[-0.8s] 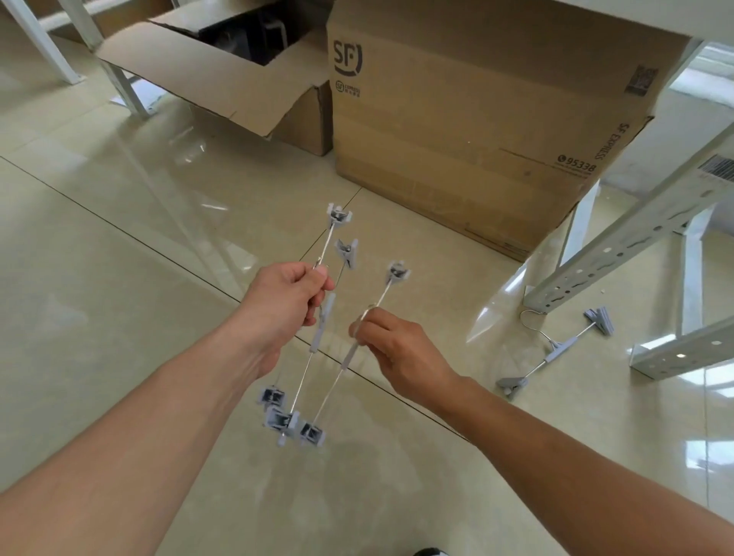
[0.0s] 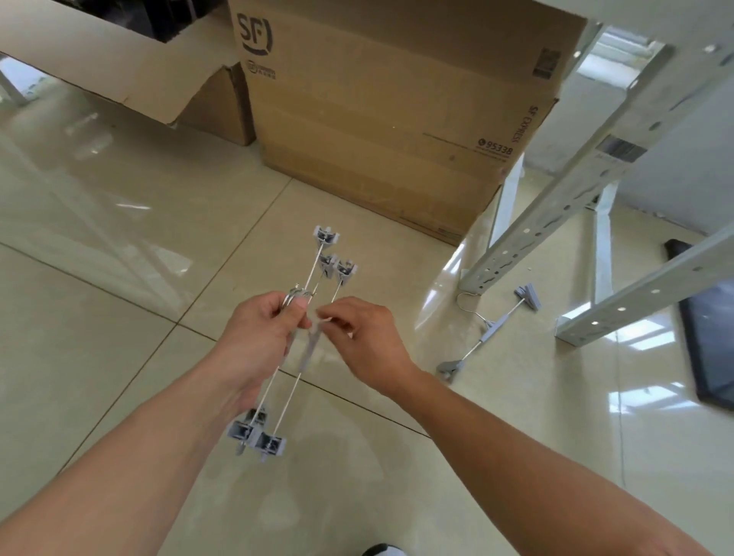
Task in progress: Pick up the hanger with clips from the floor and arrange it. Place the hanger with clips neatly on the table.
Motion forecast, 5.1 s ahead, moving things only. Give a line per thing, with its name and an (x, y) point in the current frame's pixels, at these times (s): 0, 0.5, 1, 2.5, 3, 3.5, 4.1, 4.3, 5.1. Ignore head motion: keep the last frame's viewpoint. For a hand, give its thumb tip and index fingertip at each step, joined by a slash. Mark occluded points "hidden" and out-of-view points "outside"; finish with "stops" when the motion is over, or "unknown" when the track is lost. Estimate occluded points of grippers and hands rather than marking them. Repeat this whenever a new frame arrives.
metal hanger with gray clips: (287, 327) (320, 327) (270, 309) hidden hidden hidden hidden hidden hidden
metal hanger with gray clips: (294, 340) (327, 335) (276, 319) hidden hidden hidden hidden hidden hidden
metal hanger with gray clips: (311, 347) (349, 340) (293, 325) hidden hidden hidden hidden hidden hidden
metal hanger with gray clips: (493, 329) (490, 341) (313, 321) hidden hidden hidden hidden hidden hidden
left hand: (302, 294)/(308, 319) (329, 297)/(344, 308) (288, 269)/(306, 292) unknown
right hand: (326, 322)/(319, 317) (495, 339)/(484, 341) (319, 312)/(309, 309) unknown

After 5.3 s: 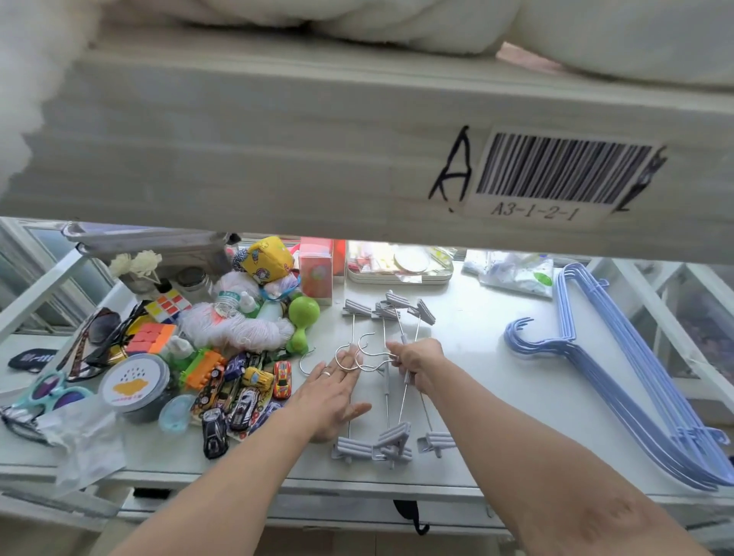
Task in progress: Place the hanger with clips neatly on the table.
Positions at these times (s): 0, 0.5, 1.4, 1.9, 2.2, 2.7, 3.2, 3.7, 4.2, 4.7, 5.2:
metal hanger with gray clips: (406, 371) (447, 366) (430, 378) (425, 376) stops
metal hanger with gray clips: (417, 373) (455, 372) (434, 376) (434, 378) (447, 375) (468, 379) (453, 378) (455, 378) (474, 361) (465, 370) (453, 377)
left hand: (369, 402)/(362, 353) (345, 381)/(336, 385) (404, 424)/(391, 358) (409, 422)/(386, 354) (385, 373)/(367, 364) (435, 411)/(411, 350) (433, 412)/(416, 354) (479, 404)/(443, 410) (509, 415)/(505, 441) (522, 433)/(471, 426) (443, 421)/(423, 363)
right hand: (382, 344)/(390, 357) (433, 333)/(431, 351) (420, 346)/(434, 357) (425, 343)/(437, 361) (441, 333)/(434, 359) (467, 359)/(462, 366) (443, 356)/(454, 363) (448, 361)/(452, 368) (463, 341)/(470, 347) (455, 352)/(460, 356) (447, 360)/(453, 368)

